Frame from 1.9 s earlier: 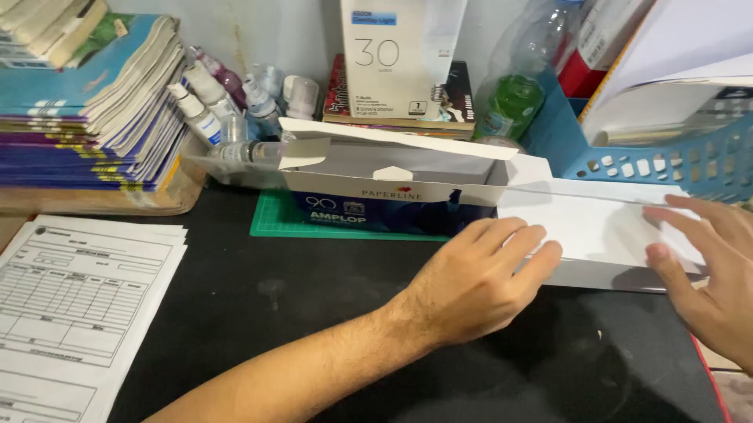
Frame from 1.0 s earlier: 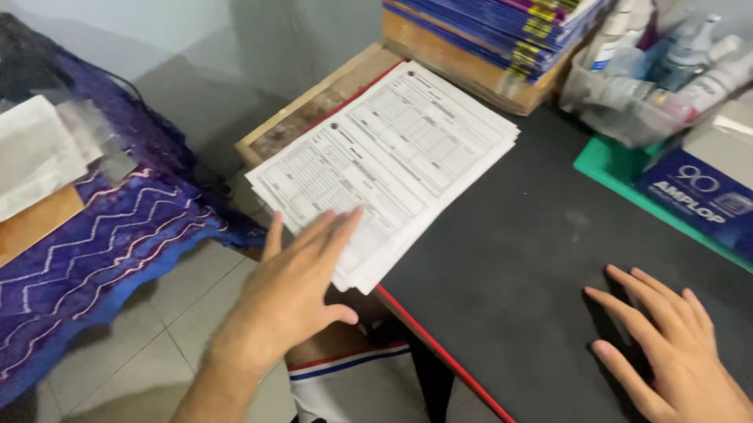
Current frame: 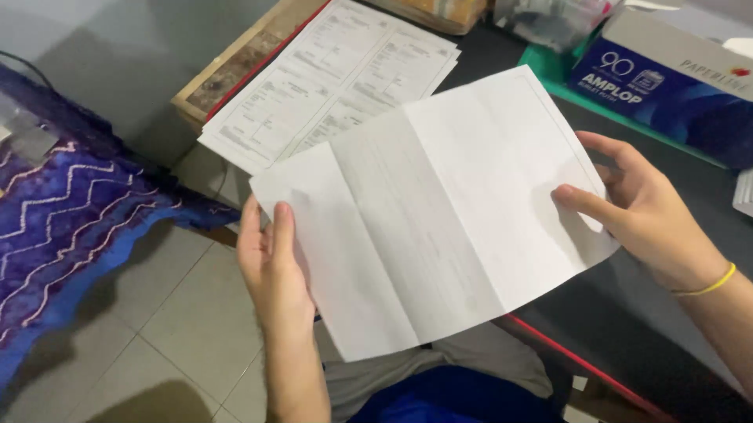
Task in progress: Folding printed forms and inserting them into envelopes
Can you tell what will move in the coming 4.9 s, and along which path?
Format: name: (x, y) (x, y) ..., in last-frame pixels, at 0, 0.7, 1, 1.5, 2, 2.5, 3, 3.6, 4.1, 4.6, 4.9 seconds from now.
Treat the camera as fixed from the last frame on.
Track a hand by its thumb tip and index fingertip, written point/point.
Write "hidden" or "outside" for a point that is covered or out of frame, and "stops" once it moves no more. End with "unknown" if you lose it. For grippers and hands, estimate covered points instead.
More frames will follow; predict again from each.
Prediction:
printed form sheet with tables: (433, 217) (551, 239) (565, 231) (589, 233) (600, 251) (561, 270) (525, 288) (495, 293) (478, 348) stops
left hand: (282, 206)/(273, 179) (438, 314)/(485, 262) (385, 244)/(440, 226) (500, 255)/(482, 218) (472, 273)/(473, 217) (443, 280)/(439, 245) (432, 294)/(446, 261) (417, 325)/(421, 262) (437, 352)/(429, 287) (456, 324)/(466, 296) (459, 323)/(470, 295)
right hand: (560, 192)/(573, 139) (677, 253)/(690, 211) (681, 258)/(688, 213) outside/(748, 210) outside (703, 275)/(697, 220) (582, 306)/(551, 259) (571, 254)/(564, 184) (493, 317)/(478, 318) (494, 314)/(478, 312) (497, 316)/(479, 310)

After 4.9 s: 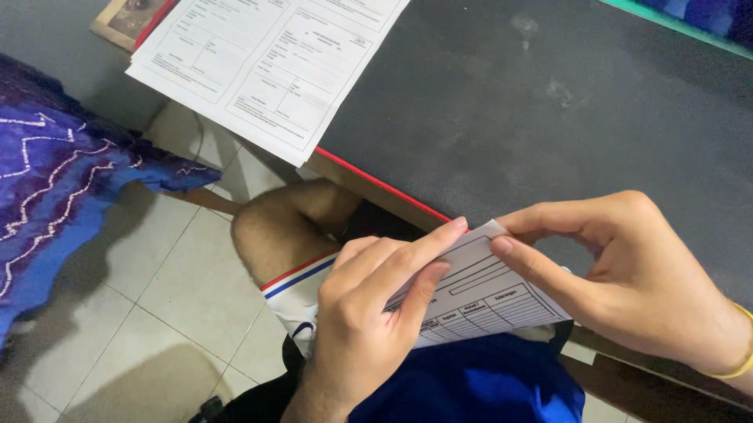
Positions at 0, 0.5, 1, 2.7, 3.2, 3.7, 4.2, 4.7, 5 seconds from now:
printed form sheet with tables: (471, 294) (471, 294) (475, 305) (458, 257) (452, 263) (582, 232) (589, 136) (562, 113) (560, 114)
left hand: (445, 262)/(457, 226) (440, 256)/(460, 233) (456, 270)/(468, 250) (383, 256)/(360, 218) (379, 260)/(367, 229) (428, 210)/(430, 177) (478, 85)/(499, 52) (450, 81)/(498, 52) (472, 75)/(488, 52)
right hand: (493, 250)/(471, 246) (489, 259)/(467, 254) (490, 263)/(473, 263) unknown

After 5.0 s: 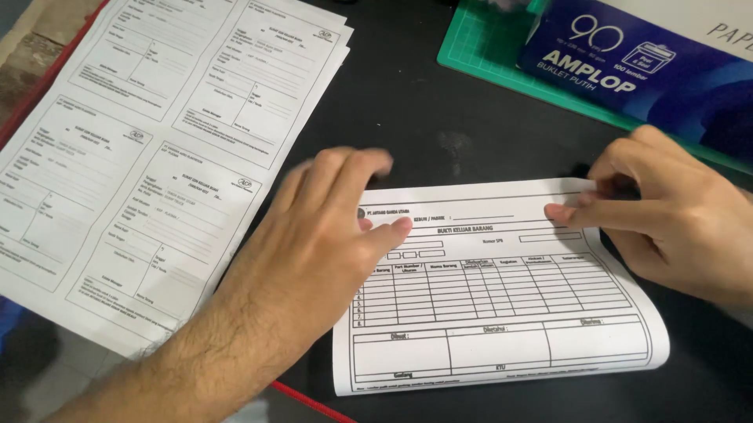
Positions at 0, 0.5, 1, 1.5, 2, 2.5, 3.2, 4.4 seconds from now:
printed form sheet with tables: (497, 288) (491, 285) (486, 279) (484, 293) (478, 303) (481, 310) (486, 330) (488, 303)
left hand: (380, 239)/(396, 214) (423, 289)/(417, 240) (392, 248)/(403, 253) (452, 278)/(434, 255) (471, 366)/(424, 271) (473, 387)/(431, 270) (467, 418)/(460, 250) (463, 421)/(462, 244)
right hand: (585, 202)/(546, 205) (593, 232)/(552, 209) (511, 323)/(598, 272) (482, 292)/(518, 249) (472, 357)/(512, 256) (464, 396)/(555, 310) (447, 420)/(580, 367) (546, 394)/(514, 234)

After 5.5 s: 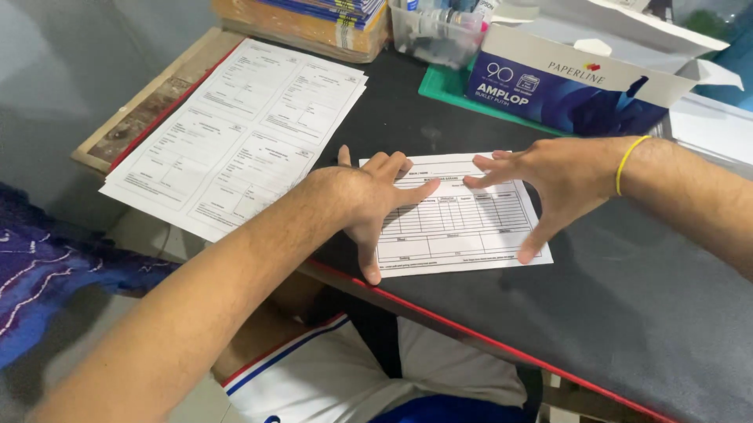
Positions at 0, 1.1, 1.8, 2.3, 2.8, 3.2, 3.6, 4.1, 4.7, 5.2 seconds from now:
printed form sheet with tables: (453, 214) (443, 206) (448, 201) (444, 202) (443, 197) (444, 193) (444, 194) (445, 193) (444, 194) (442, 186)
left hand: (371, 288)/(439, 178) (374, 295)/(438, 177) (379, 281)/(407, 170) (410, 220)/(379, 153) (398, 202)/(386, 148) (398, 195)/(386, 143) (396, 195)/(382, 142) (398, 189)/(379, 144) (398, 188)/(388, 142) (406, 187)/(410, 158)
right hand: (525, 264)/(466, 185) (459, 277)/(495, 238) (562, 226)/(591, 221) (508, 212)/(505, 176) (507, 211)/(507, 166) (511, 207)/(508, 163) (509, 210)/(508, 169) (509, 210)/(507, 167) (509, 213)/(508, 166) (517, 214)/(530, 134)

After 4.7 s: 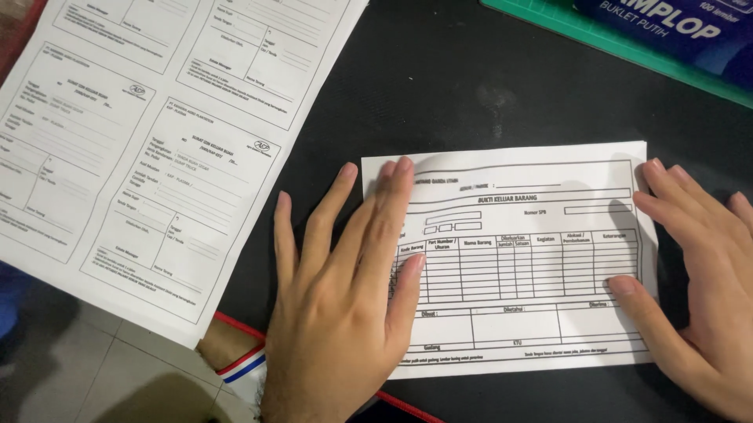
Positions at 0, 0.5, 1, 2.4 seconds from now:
printed form sheet with tables: (508, 258) (510, 260) (501, 253) (504, 222)
left hand: (424, 254)/(408, 170) (441, 282)/(459, 270) (435, 306)/(430, 311) (588, 355)/(593, 329)
right hand: (617, 280)/(637, 190) (631, 286)/(734, 159) (683, 299)/(692, 282) (636, 308)/(631, 286)

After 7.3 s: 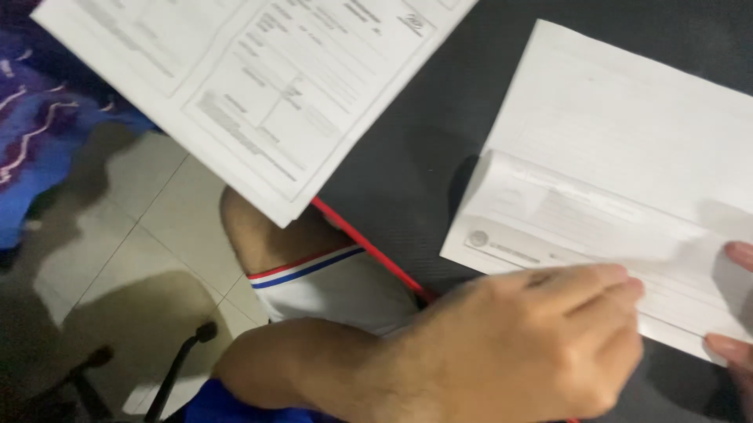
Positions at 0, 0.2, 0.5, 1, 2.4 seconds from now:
printed form sheet with tables: (624, 194) (650, 204) (659, 207) (661, 225) (652, 255)
left hand: (610, 321)/(611, 325) (592, 299)/(601, 301) (579, 299)/(618, 299) (534, 287)/(590, 288) (459, 296)/(546, 302)

